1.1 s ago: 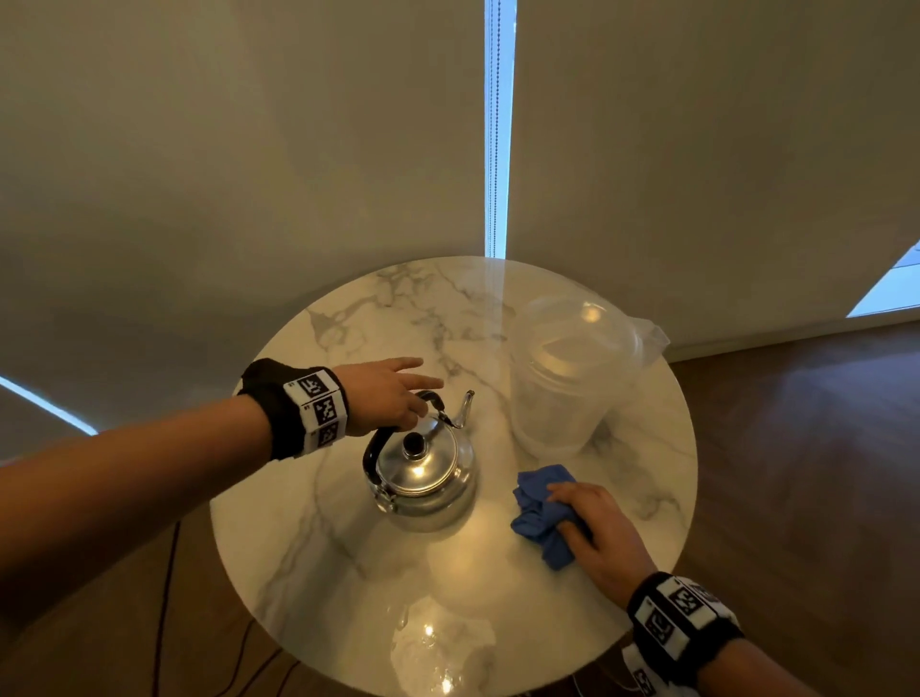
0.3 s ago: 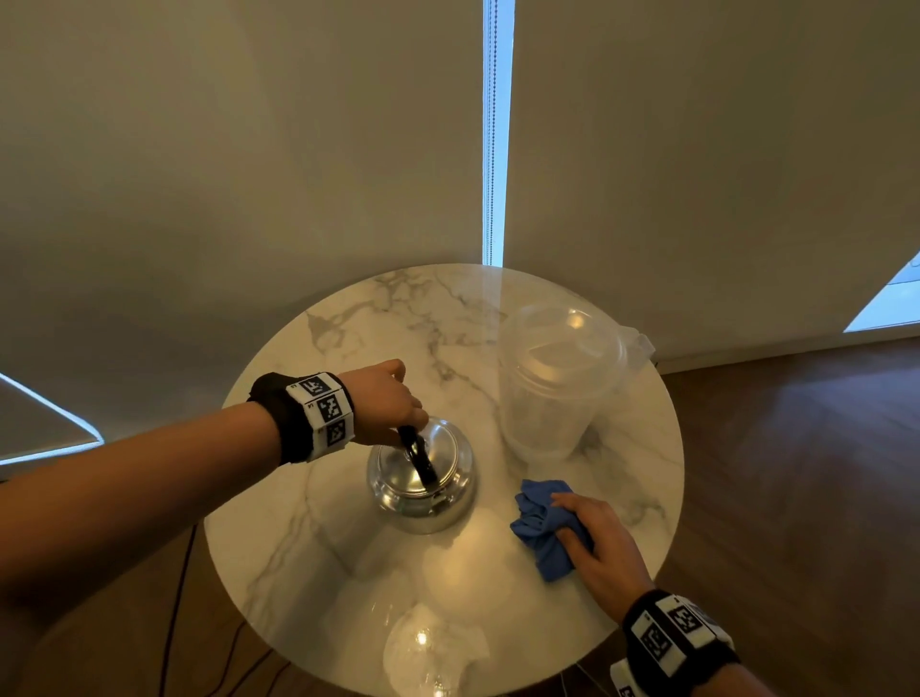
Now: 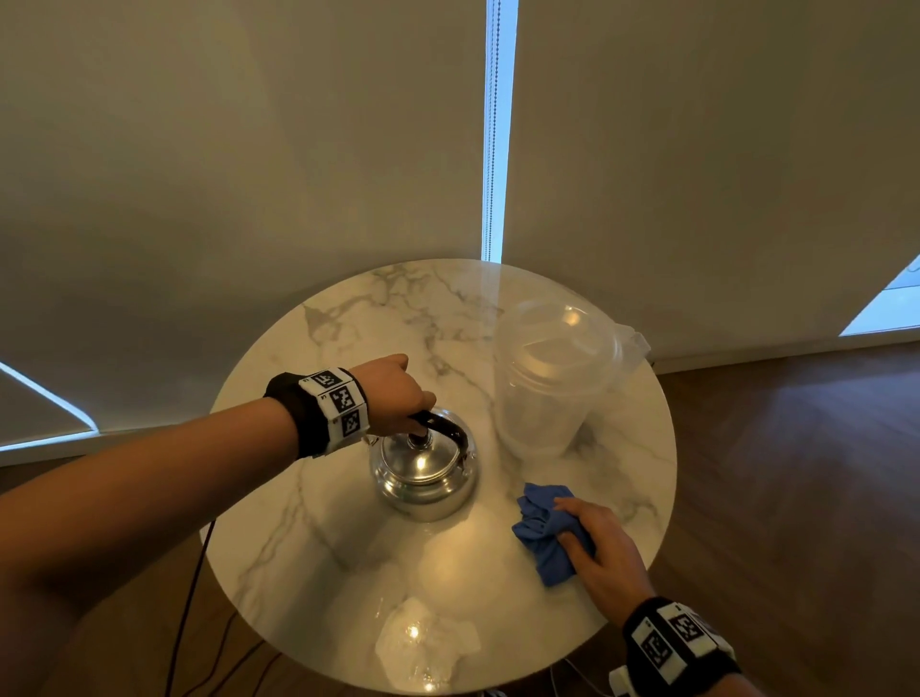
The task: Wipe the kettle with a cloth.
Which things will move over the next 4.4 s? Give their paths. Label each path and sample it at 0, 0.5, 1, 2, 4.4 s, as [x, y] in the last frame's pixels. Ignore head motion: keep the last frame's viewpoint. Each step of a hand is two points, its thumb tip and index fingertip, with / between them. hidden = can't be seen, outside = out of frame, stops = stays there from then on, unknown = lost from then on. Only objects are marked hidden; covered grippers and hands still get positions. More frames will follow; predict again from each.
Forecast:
small metal kettle with black handle: [424, 463] [428, 455] [418, 448] [415, 433] [412, 438]
blue cloth: [548, 530] [554, 526] [530, 506] [413, 462] [431, 488]
left hand: [429, 426]/[417, 408] [433, 406]/[416, 393] [420, 392]/[408, 381] [382, 388]/[386, 375] [389, 394]/[386, 385]
right hand: [565, 535]/[557, 504] [571, 529]/[563, 500] [546, 509]/[536, 482] [433, 535]/[405, 483] [437, 452]/[445, 481]

